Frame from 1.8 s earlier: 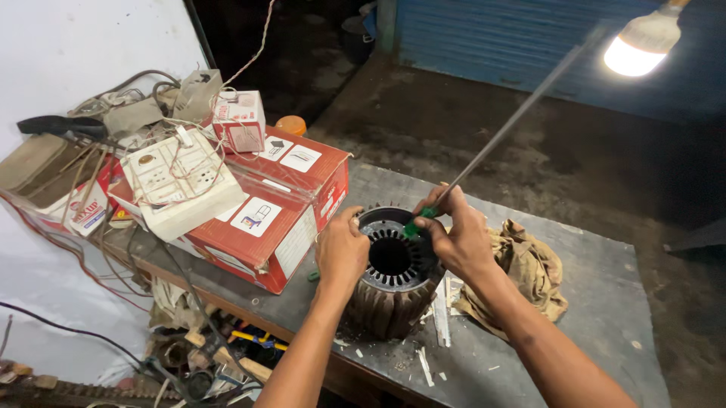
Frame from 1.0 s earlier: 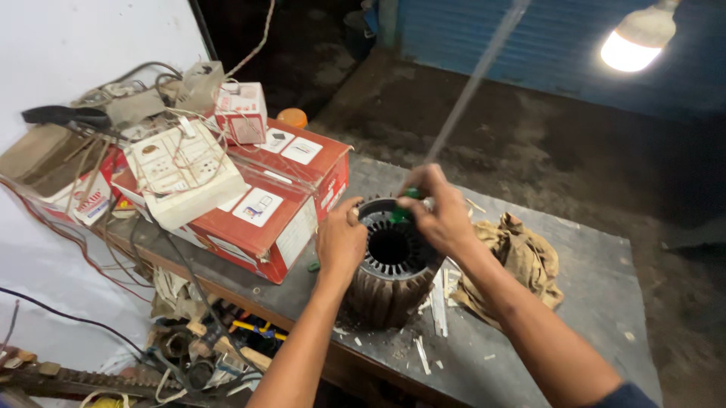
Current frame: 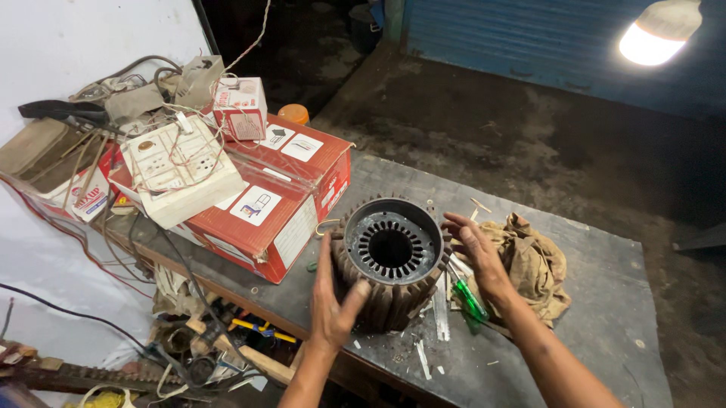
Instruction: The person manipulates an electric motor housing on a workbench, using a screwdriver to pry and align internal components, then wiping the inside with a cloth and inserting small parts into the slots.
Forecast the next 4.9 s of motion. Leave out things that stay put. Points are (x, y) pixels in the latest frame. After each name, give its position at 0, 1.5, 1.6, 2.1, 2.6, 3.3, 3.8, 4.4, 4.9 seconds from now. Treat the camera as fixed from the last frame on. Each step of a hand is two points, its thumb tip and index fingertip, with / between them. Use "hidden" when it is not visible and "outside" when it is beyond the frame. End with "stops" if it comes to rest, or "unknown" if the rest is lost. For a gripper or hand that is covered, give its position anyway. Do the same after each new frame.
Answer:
ribbed metal motor housing: (388, 263) (361, 286) (360, 285) (363, 279) (384, 251) (374, 264) (401, 267) (359, 268) (391, 277)
left hand: (365, 285)/(324, 232) (297, 282)/(319, 251) (295, 290)/(314, 256) (309, 303)/(320, 242) (368, 231)/(317, 239) (328, 207)/(333, 205) (391, 237)/(332, 233) (311, 260)/(310, 256) (365, 260)/(325, 251)
right hand: (463, 231)/(447, 217) (424, 274)/(419, 251) (422, 288)/(424, 246) (398, 322)/(425, 240) (430, 195)/(402, 204) (406, 229)/(438, 223) (457, 217)/(432, 223) (384, 222)/(396, 229) (430, 243)/(422, 222)

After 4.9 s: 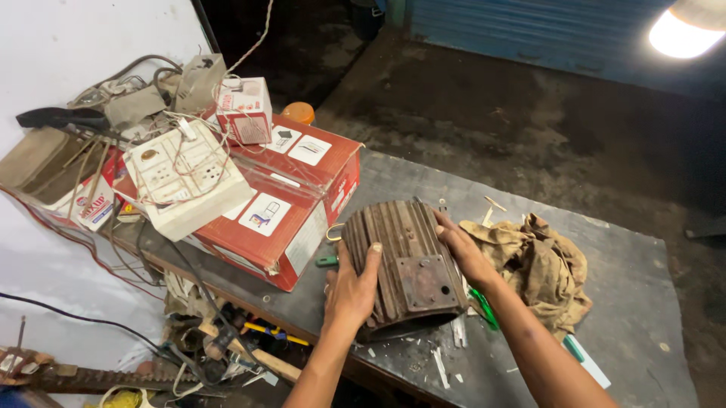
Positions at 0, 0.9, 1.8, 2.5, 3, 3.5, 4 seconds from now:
ribbed metal motor housing: (404, 267) (403, 278) (422, 242) (400, 233) (427, 233) (432, 237) (476, 267)
left hand: (377, 251)/(336, 244) (358, 278)/(365, 241) (373, 202)/(364, 197) (404, 170)/(399, 179) (467, 183)/(437, 184) (464, 177)/(434, 172) (460, 230)/(458, 210)
right hand: (442, 231)/(432, 210) (455, 263)/(468, 232) (441, 190)/(423, 183) (476, 185)/(435, 185) (467, 239)/(473, 222) (468, 239)/(475, 217) (517, 285)/(514, 258)

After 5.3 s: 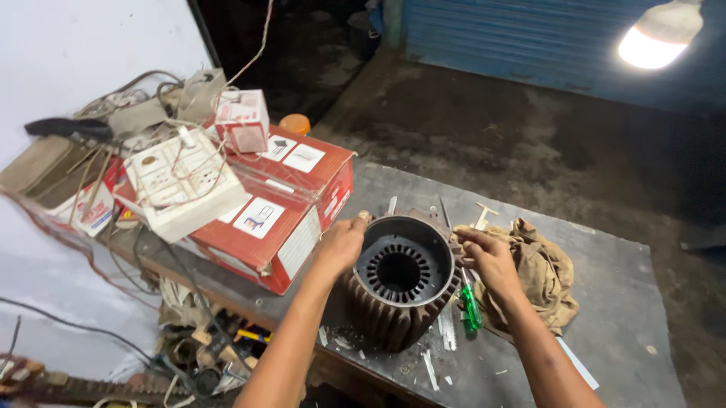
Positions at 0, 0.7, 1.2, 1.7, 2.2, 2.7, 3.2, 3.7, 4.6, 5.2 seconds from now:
long green-handled screwdriver: (461, 272) (452, 250) (483, 166) (415, 115) (433, 130) (428, 140) (397, 150) (402, 134) (418, 154) (443, 162)
dirty tan cloth rag: (533, 275) (533, 275) (496, 249) (487, 248) stops
right hand: (465, 242)/(456, 235) (469, 273)/(475, 261) (504, 189)/(488, 183) (423, 195)/(425, 189) (430, 195)/(432, 193) (422, 205)/(420, 200) (409, 220)/(399, 212) (408, 206)/(402, 203) (413, 228)/(407, 225) (424, 247)/(412, 241)

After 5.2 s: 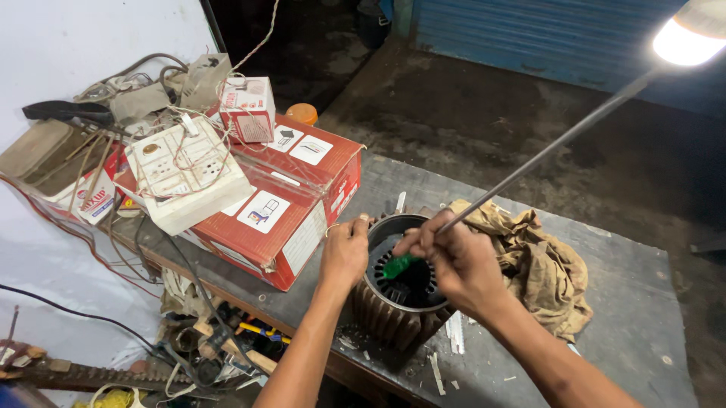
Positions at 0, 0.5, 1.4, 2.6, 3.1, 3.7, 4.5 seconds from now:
long green-handled screwdriver: (510, 179) (500, 174) (547, 181) (579, 177) (522, 195) (506, 185) (489, 170)
right hand: (438, 253)/(427, 246) (430, 246)/(427, 249) (463, 251)/(460, 248) (495, 207)/(502, 202) (468, 238)/(473, 235) (456, 227)/(462, 228) (444, 221)/(451, 215)

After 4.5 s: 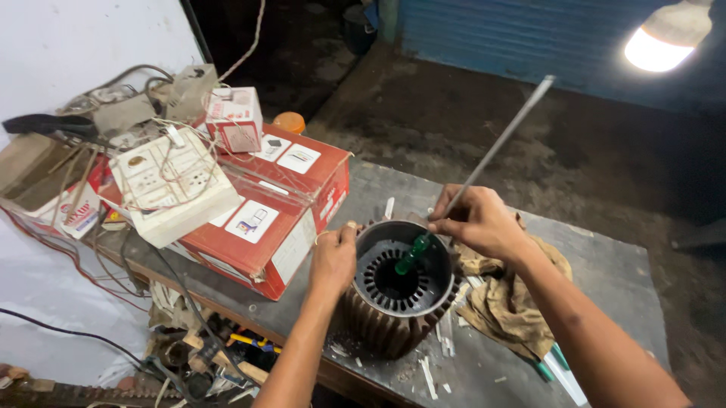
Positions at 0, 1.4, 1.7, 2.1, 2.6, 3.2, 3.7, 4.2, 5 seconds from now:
long green-handled screwdriver: (474, 176) (486, 243) (532, 226) (526, 219) (522, 214) (483, 205) (542, 193) (509, 184) (420, 217)
right hand: (432, 227)/(439, 221) (432, 254)/(426, 254) (448, 236)/(457, 237) (441, 241)/(445, 243) (443, 251)/(442, 253) (484, 200)/(463, 162) (538, 197)/(501, 213) (490, 189)/(483, 199) (400, 224)/(399, 241)

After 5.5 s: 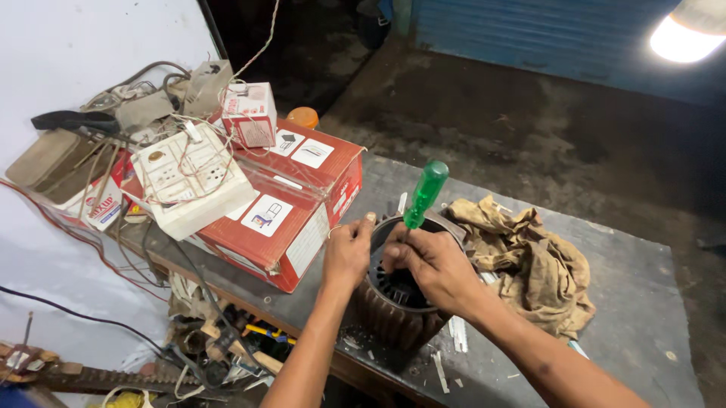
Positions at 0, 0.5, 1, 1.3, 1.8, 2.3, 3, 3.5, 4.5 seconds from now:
long green-handled screwdriver: (406, 232) (461, 195) (488, 196) (488, 196) (492, 201) (490, 200) (434, 172) (516, 229) (523, 258)
right hand: (395, 247)/(391, 258) (434, 214)/(429, 233) (459, 214)/(458, 232) (458, 214)/(456, 232) (461, 218)/(455, 236) (461, 217)/(455, 233) (428, 160)/(429, 181) (497, 232)/(486, 250) (489, 252)/(481, 271)

